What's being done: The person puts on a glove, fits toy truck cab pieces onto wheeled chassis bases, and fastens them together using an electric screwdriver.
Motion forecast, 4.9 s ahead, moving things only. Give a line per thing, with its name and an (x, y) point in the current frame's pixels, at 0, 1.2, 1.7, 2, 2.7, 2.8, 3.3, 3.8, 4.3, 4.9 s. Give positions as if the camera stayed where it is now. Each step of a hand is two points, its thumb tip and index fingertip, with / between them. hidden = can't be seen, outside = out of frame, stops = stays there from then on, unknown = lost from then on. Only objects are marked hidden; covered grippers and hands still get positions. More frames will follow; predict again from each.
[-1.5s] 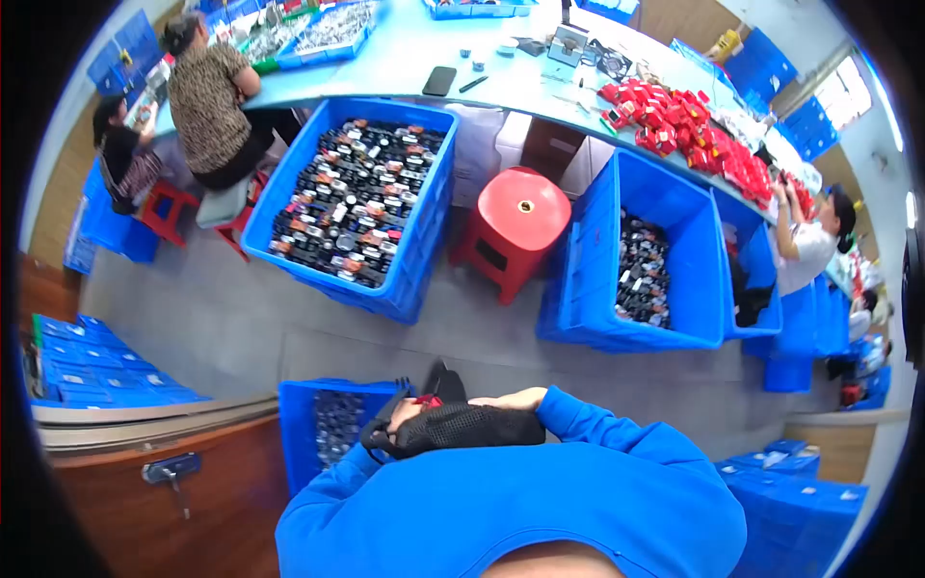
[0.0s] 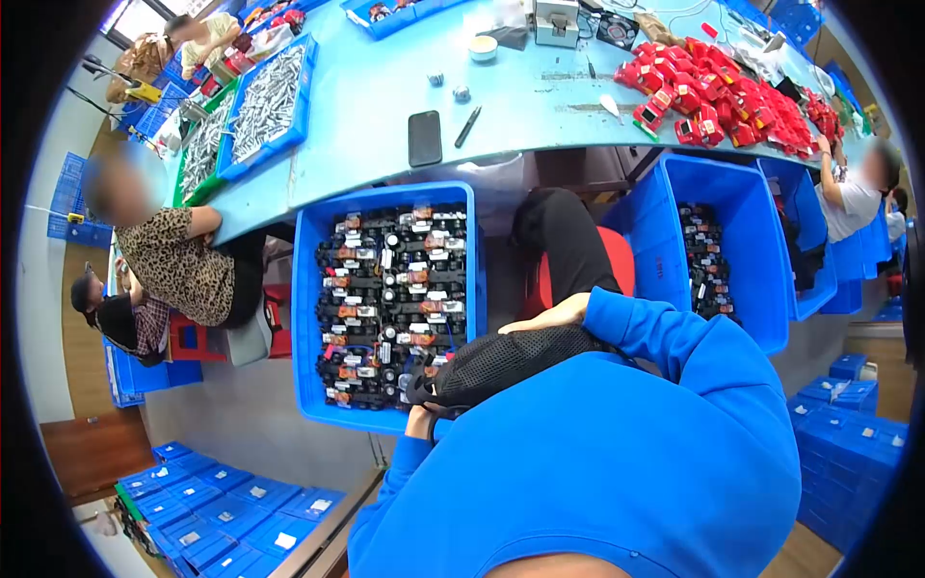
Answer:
black mesh pouch: (509, 363) (419, 273) (427, 256) stops
dark red flat piece: hidden (443, 333) (419, 430) (346, 264) (416, 40) (397, 23) (422, 33) stops
left hand: (462, 379)/(465, 367) (407, 316)/(415, 306) (407, 394)/(412, 399) (360, 216)/(356, 228) (468, 8)/(461, 11) outside/(402, 0) (465, 119)/(457, 118) (624, 124)/(639, 116) (603, 150)/(626, 137) (626, 126)/(630, 117)
right hand: (504, 326)/(506, 348) (513, 178)/(502, 197) (625, 161)/(616, 160) (651, 173)/(647, 169) (656, 175)/(655, 172) (655, 175)/(653, 172) (651, 176)/(650, 173) (699, 66)/(690, 23) (682, 64)/(691, 30) (743, 106)/(767, 89)

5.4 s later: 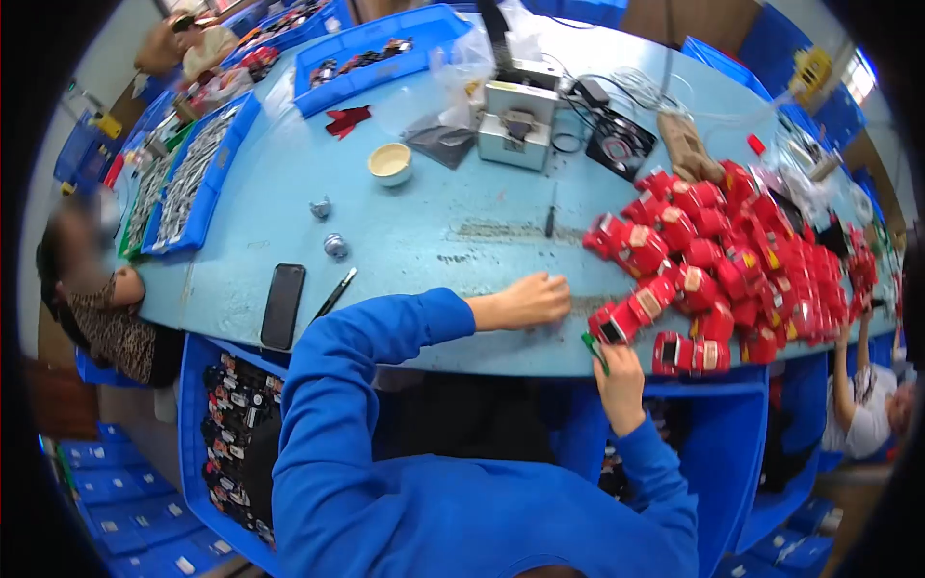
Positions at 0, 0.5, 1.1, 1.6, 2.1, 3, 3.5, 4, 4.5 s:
small white glue bottle: (511, 283) (460, 262) (285, 204) (386, 102) (395, 109) stops
green lighter: (594, 350) (593, 355) (378, 174) (414, 85) (429, 100) (404, 93) stops
pair of shiny metal domes: (328, 227) (328, 227) (328, 227) (328, 227) (328, 227) (335, 211) (358, 122) (360, 135) (360, 135)
small cream bowl: (389, 163) (389, 163) (389, 163) (389, 163) (389, 163) (389, 163) (390, 161) (385, 161) (370, 82)
left hand: (550, 314)/(560, 303) (459, 279)/(461, 257) (293, 212)/(289, 199) (393, 107)/(388, 103) (372, 122)/(359, 99) (346, 227)/(340, 205) (368, 131)/(370, 121) (347, 131)/(334, 113) (307, 181)/(298, 174)
right hand: (597, 363)/(604, 348) (585, 366)/(591, 352) (369, 179)/(369, 169) (409, 87)/(415, 80) (424, 100)/(429, 90) (382, 181)/(418, 138) (373, 181)/(402, 131) (371, 182)/(394, 130) (356, 99)/(385, 50)

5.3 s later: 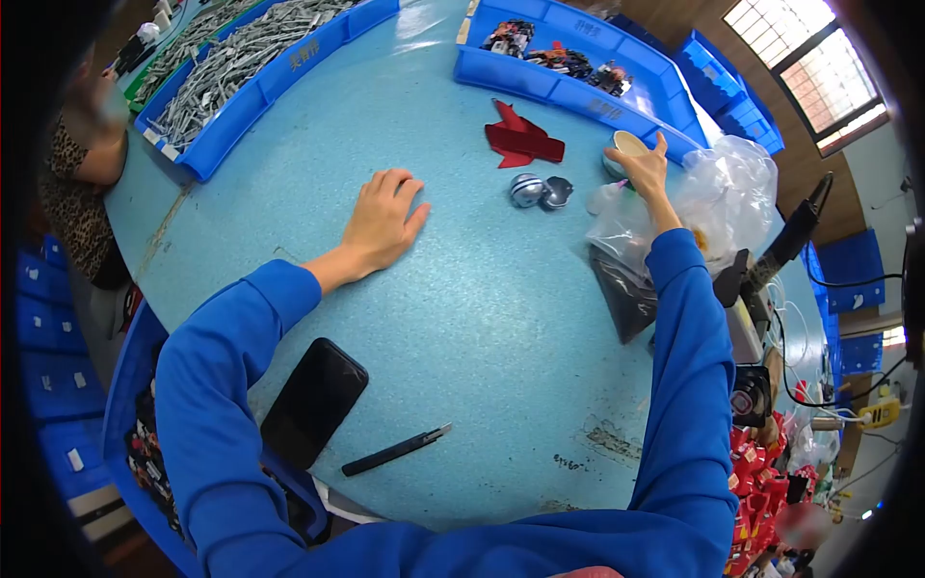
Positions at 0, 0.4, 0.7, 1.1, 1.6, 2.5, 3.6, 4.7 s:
black smartphone: (314, 405) (314, 405) (324, 400) (326, 380) (461, 118) (453, 136) stops
black utility knife: (396, 449) (396, 449) (396, 449) (424, 462) (563, 312) (546, 264) (549, 272) (549, 272)
grey screw feeder machine: (741, 311) (741, 311) (741, 311) (741, 311) (741, 311) (741, 311) (741, 311) (721, 343)
left hand: (422, 209)/(419, 187) (413, 198)/(406, 182) (330, 456)/(285, 382) (335, 427)/(283, 354) (471, 146)/(423, 105) (540, 287)/(539, 268) (422, 493)/(452, 479) (679, 356)/(686, 330)
right hand: (606, 152)/(661, 136) (664, 127)/(698, 122) (570, 483)/(569, 463) (417, 475)/(411, 468) (565, 333)/(548, 323) outside/(706, 577) (515, 524)/(513, 523) (674, 577)/(683, 558)

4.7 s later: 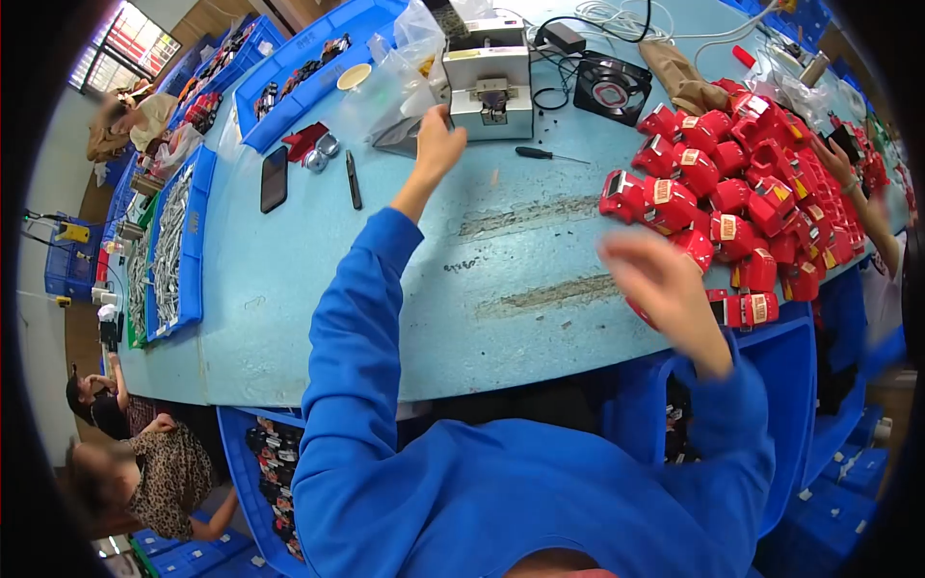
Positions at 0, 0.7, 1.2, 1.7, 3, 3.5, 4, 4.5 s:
grey screw feeder machine: (488, 84) (495, 96) (491, 131) stops
brown cloth pad: (679, 77) (679, 77) (679, 77) (677, 74) (577, 321) (530, 320) (517, 298) (517, 298)
left hand: (459, 126)/(449, 110) (491, 154)/(464, 129) (450, 245)/(431, 194) (423, 364)/(405, 333) (451, 375)/(414, 317) (489, 378)/(475, 318) (479, 338)/(468, 307) (524, 372)/(525, 338)
right hand: (619, 274)/(608, 246) (535, 146)/(524, 130) (586, 165)/(572, 144) (697, 95)/(695, 89) (662, 329)/(639, 325) (755, 298)/(758, 280) (701, 376)/(707, 385) (717, 380)/(711, 388)

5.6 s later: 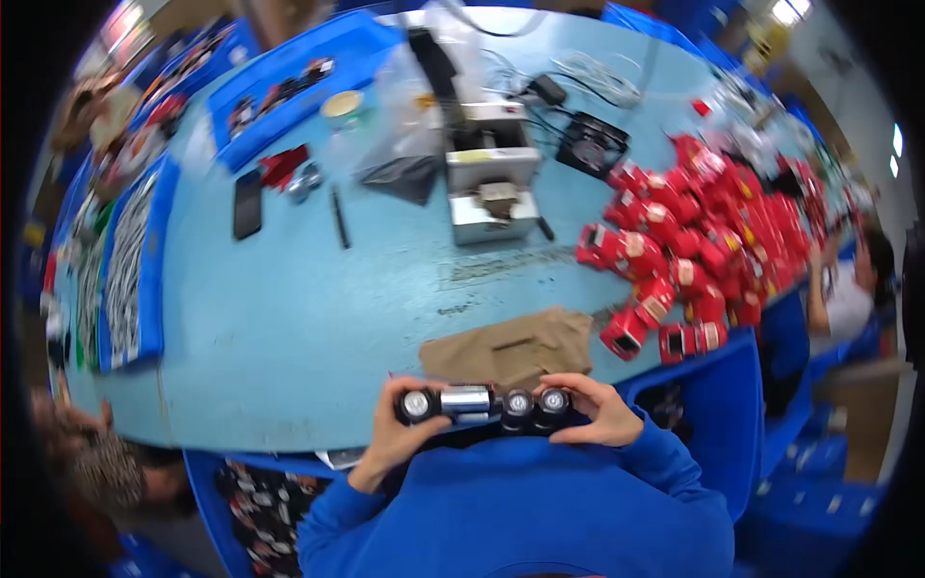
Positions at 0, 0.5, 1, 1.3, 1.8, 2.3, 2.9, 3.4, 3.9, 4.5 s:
black wheeled toy truck chassis: (483, 406) (515, 416) (481, 373) (510, 383) (510, 385) (506, 396) (511, 387) (515, 392) (516, 403) (522, 403)
clear plastic bag of black screws: (400, 172) (400, 172) (400, 172) (400, 172) (400, 172) (400, 172) (400, 172) (400, 172) (400, 172) (384, 188)
left hand: (450, 422)/(420, 387) (497, 432)/(490, 416) (477, 410)/(468, 365) (492, 414)/(480, 375) (446, 526)/(434, 529) (426, 535)/(420, 538) (406, 507)/(398, 511) (339, 354)/(332, 354) (398, 135)/(401, 108) (387, 226)/(391, 211)
right hand: (555, 440)/(542, 379) (582, 406)/(574, 388) (566, 400)/(605, 366) (565, 405)/(596, 362) (552, 384)/(582, 344) (546, 381)/(580, 342) (581, 393)/(585, 346) (575, 351)/(594, 332) (583, 360)/(595, 343) (585, 360)/(604, 343)

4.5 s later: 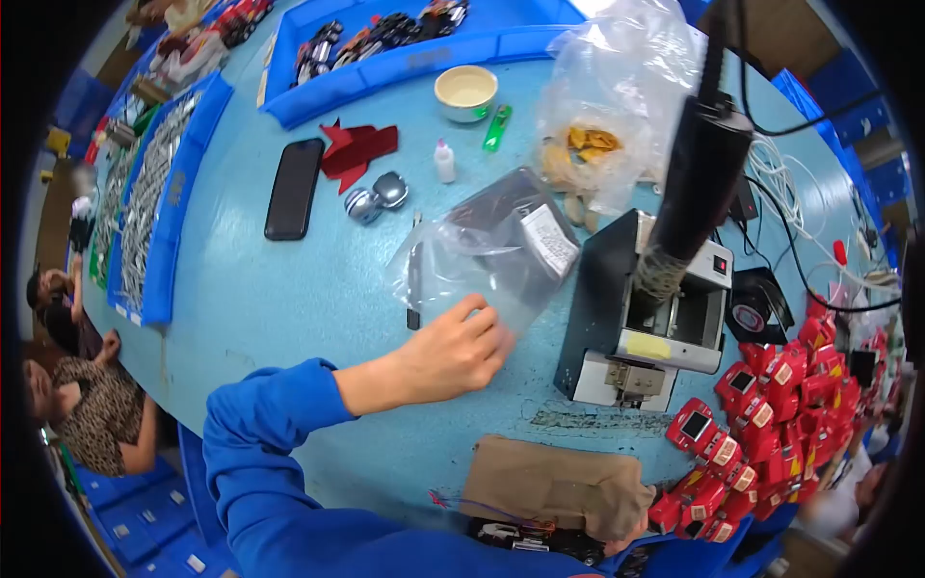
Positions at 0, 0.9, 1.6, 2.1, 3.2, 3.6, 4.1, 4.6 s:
clear plastic bag of black screws: (491, 253) hidden (512, 263) stops
grey-white work glove: (567, 188) hidden (505, 225) (545, 574) (456, 496) (390, 428) (393, 434) (407, 434)
left hand: (482, 359)/(495, 338) (583, 216)/(579, 216) (455, 184)/(491, 175) (574, 571)/(602, 552) (461, 521)/(459, 515) (341, 451)/(318, 429) (381, 444)/(377, 437) (423, 455)/(419, 443)
right hand: (613, 518)/(639, 510) (611, 519)/(639, 505) (621, 530)/(640, 526) (673, 570)/(685, 575) outside/(632, 567) (551, 536)/(541, 520) (427, 534)/(414, 506) (452, 531)/(442, 488)

